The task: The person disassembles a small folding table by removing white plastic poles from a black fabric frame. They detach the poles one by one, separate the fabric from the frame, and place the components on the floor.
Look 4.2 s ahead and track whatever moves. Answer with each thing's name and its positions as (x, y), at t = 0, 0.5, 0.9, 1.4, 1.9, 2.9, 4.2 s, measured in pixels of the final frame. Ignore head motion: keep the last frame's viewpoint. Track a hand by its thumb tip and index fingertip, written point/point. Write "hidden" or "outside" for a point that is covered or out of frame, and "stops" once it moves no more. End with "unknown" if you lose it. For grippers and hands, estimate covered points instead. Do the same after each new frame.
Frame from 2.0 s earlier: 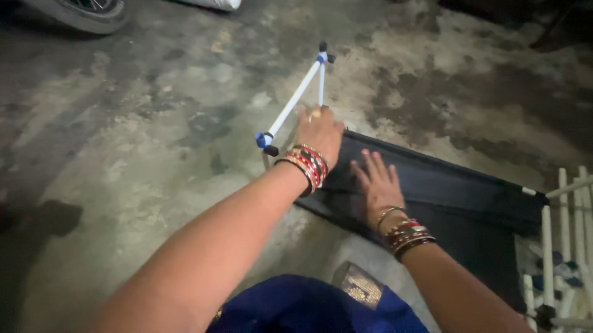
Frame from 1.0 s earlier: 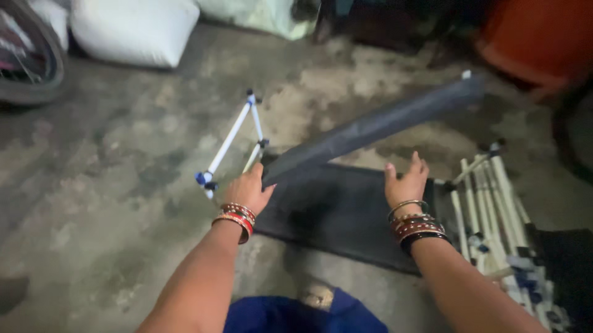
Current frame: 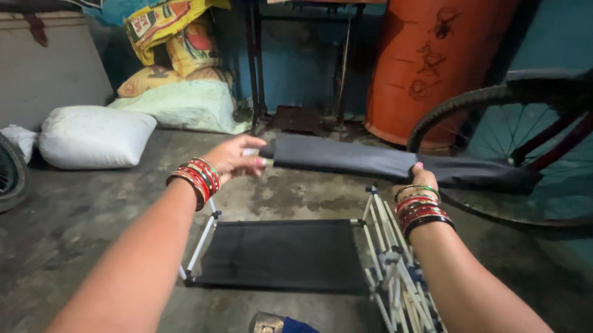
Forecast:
black fabric panel: (398, 166) (431, 177) (380, 177) (507, 224) (535, 187) (505, 301) (505, 301)
pair of white plastic poles: (262, 158) (295, 153) (253, 145) (179, 164) (277, 157) (386, 187) hidden
left hand: (261, 159)/(263, 144) (199, 124)/(203, 129) (220, 122)/(227, 128) (143, 157)/(161, 162) (252, 147)/(263, 150) (382, 167)/(384, 174) (348, 244)/(345, 236)
right hand: (419, 166)/(405, 183) (455, 170)/(439, 177) (413, 185)/(406, 186) (512, 215)/(523, 227) (549, 172)/(574, 170) (423, 232)/(426, 236) (395, 272)/(397, 256)

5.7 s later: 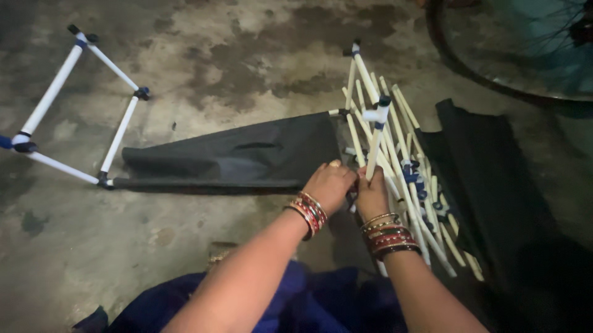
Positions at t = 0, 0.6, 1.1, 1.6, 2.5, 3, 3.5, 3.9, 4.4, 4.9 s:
black fabric panel: (236, 162) (231, 184) (232, 183) (234, 185) (205, 186) (208, 189) (214, 196) (248, 190) (294, 183) (245, 209)
pair of white plastic poles: hidden hidden hidden hidden (323, 180) (321, 194) (359, 169) (422, 129) (469, 66) (422, 104)
white rectangular pole frame: (82, 109) (82, 109) (82, 109) (82, 109) (82, 109) (82, 109) (82, 109) (82, 109) (101, 160) (97, 164)
white rectangular pole frame: (364, 120) (355, 115) (358, 114) (359, 117) (385, 117) (334, 131) (321, 146) (316, 150) stops
left hand: (345, 184)/(351, 181) (345, 190)/(345, 181) (346, 187)/(342, 187) (348, 187)/(345, 184) (314, 181)/(313, 180) (278, 203)/(277, 170) (284, 201)/(298, 184) (327, 161)/(340, 130) (316, 139)/(352, 104) (279, 174)/(264, 142)
right hand: (361, 175)/(364, 171) (349, 178)/(352, 173) (351, 179)/(352, 177) (355, 181)/(357, 178) (372, 173)/(374, 171) (345, 188)/(351, 178) (354, 168)/(353, 159) (392, 135)/(416, 113) (417, 92)/(432, 77) (440, 133)/(383, 106)

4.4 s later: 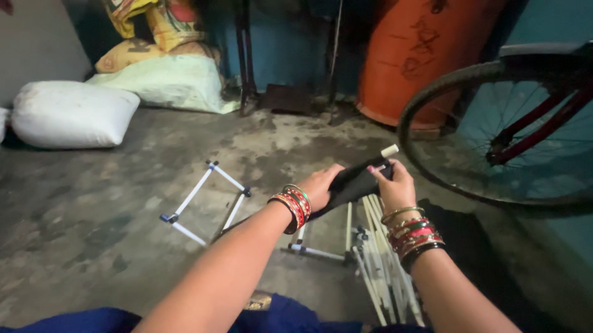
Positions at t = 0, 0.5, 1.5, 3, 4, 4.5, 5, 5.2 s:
black fabric panel: (320, 199) (294, 220) (289, 248) (306, 244) (322, 264) (316, 252) (301, 222) (318, 219)
pair of white plastic poles: (387, 157) (375, 172) hidden (214, 228) (225, 238) (232, 223) (226, 165) (219, 157)
white rectangular pole frame: (206, 205) (199, 208) (213, 193) (203, 180) (181, 199) (180, 209) stops
left hand: (328, 187)/(344, 171) (308, 211)/(300, 197) (205, 239)/(204, 238) (193, 225)/(193, 221) (196, 236)/(194, 236) (230, 229)/(229, 224) (218, 156)/(219, 155) (165, 116)/(167, 116)
right hand: (371, 168)/(377, 163) (379, 180)/(357, 173) (304, 218)/(317, 198) (266, 230)/(261, 224) (287, 254)/(283, 247) (289, 249)/(285, 237) (300, 225)/(307, 208) (329, 225)/(334, 212)

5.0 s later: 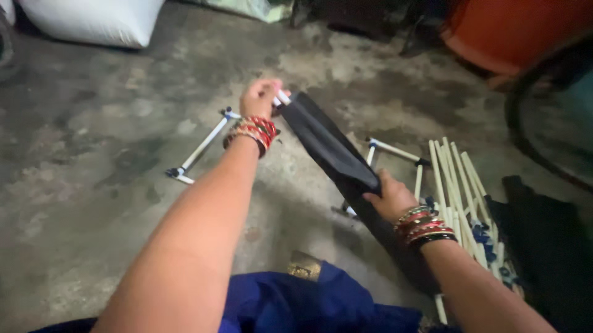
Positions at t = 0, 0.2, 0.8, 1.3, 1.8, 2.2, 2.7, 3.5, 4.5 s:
black fabric panel: (366, 190) (391, 193) (417, 212) (508, 231) (592, 266) outside stops
pair of white plastic poles: (283, 99) (276, 86) (306, 88) (251, 88) (305, 129) (404, 168) (495, 219) (469, 221) hidden
white rectangular pole frame: (213, 150) (213, 150) (213, 150) (213, 150) (213, 150) (213, 150) (213, 150) (263, 158) outside
left hand: (275, 85)/(276, 84) (212, 15)/(215, 15) (222, 2)/(237, 11) (186, 48)/(211, 58) (262, 100)/(254, 112) (371, 119)/(371, 126) (372, 160)/(353, 157) (251, 194)/(246, 185) (467, 152)/(474, 149)
right hand: (367, 195)/(379, 175) (407, 205)/(415, 188) (402, 193)/(406, 163) (486, 221)/(496, 210) (539, 243)/(560, 235) (495, 214)/(521, 198) (491, 250)/(501, 259) (462, 256)/(480, 257) (571, 127)/(541, 133)

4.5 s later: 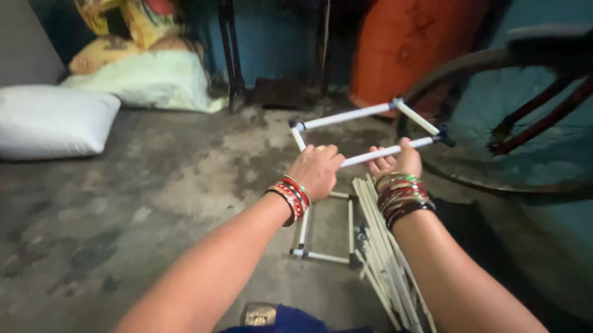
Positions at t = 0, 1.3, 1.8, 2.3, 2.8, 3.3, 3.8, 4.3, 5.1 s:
white rectangular pole frame: (366, 134) (382, 94) (415, 124) (428, 143) (407, 126) (412, 140) (415, 149) (397, 137) (420, 165)
left hand: (332, 171)/(337, 168) (316, 125)/(323, 132) (325, 110)/(326, 111) (329, 111)/(329, 114) (311, 116)/(312, 118) (316, 115)/(313, 115) (314, 118)/(313, 123) (309, 116)/(308, 120) (322, 119)/(322, 124)
right hand: (404, 142)/(392, 150) (400, 113)/(386, 129) (340, 140)/(348, 162) (341, 148)/(334, 172) (327, 153)/(340, 152) (323, 148)/(336, 160) (326, 144)/(324, 171) (315, 151)/(324, 167) (320, 156)/(317, 169)

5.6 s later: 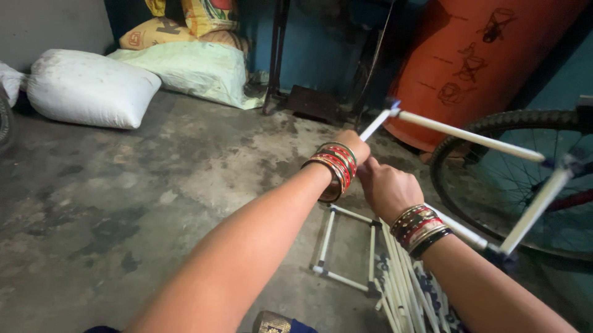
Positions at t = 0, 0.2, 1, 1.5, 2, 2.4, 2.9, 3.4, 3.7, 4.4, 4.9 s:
white rectangular pole frame: (459, 180) (451, 172) (435, 173) (436, 174) (438, 193) (434, 188) (439, 215) (426, 211) (419, 210) (331, 180) (364, 163)
L-shaped white pole section: hidden hidden hidden hidden hidden hidden hidden hidden hidden (413, 239) (409, 265)
left hand: (362, 145)/(359, 145) (357, 143)/(355, 145) (341, 139)/(340, 145) (342, 141)/(340, 144) (358, 140)/(355, 140) (348, 149)/(350, 152) (358, 158)/(355, 157) (366, 154)/(360, 144) (376, 152)/(363, 147) (326, 115)/(316, 133) (323, 114)/(323, 129)
right hand: (364, 173)/(373, 174) (362, 170)/(373, 172) (354, 180)/(365, 184) (354, 180)/(364, 182) (356, 171)/(349, 189) (355, 184)/(365, 186) (353, 185)/(357, 187) (351, 176)/(358, 184) (365, 172)/(368, 174) (386, 170)/(394, 175) (435, 170)/(427, 179)

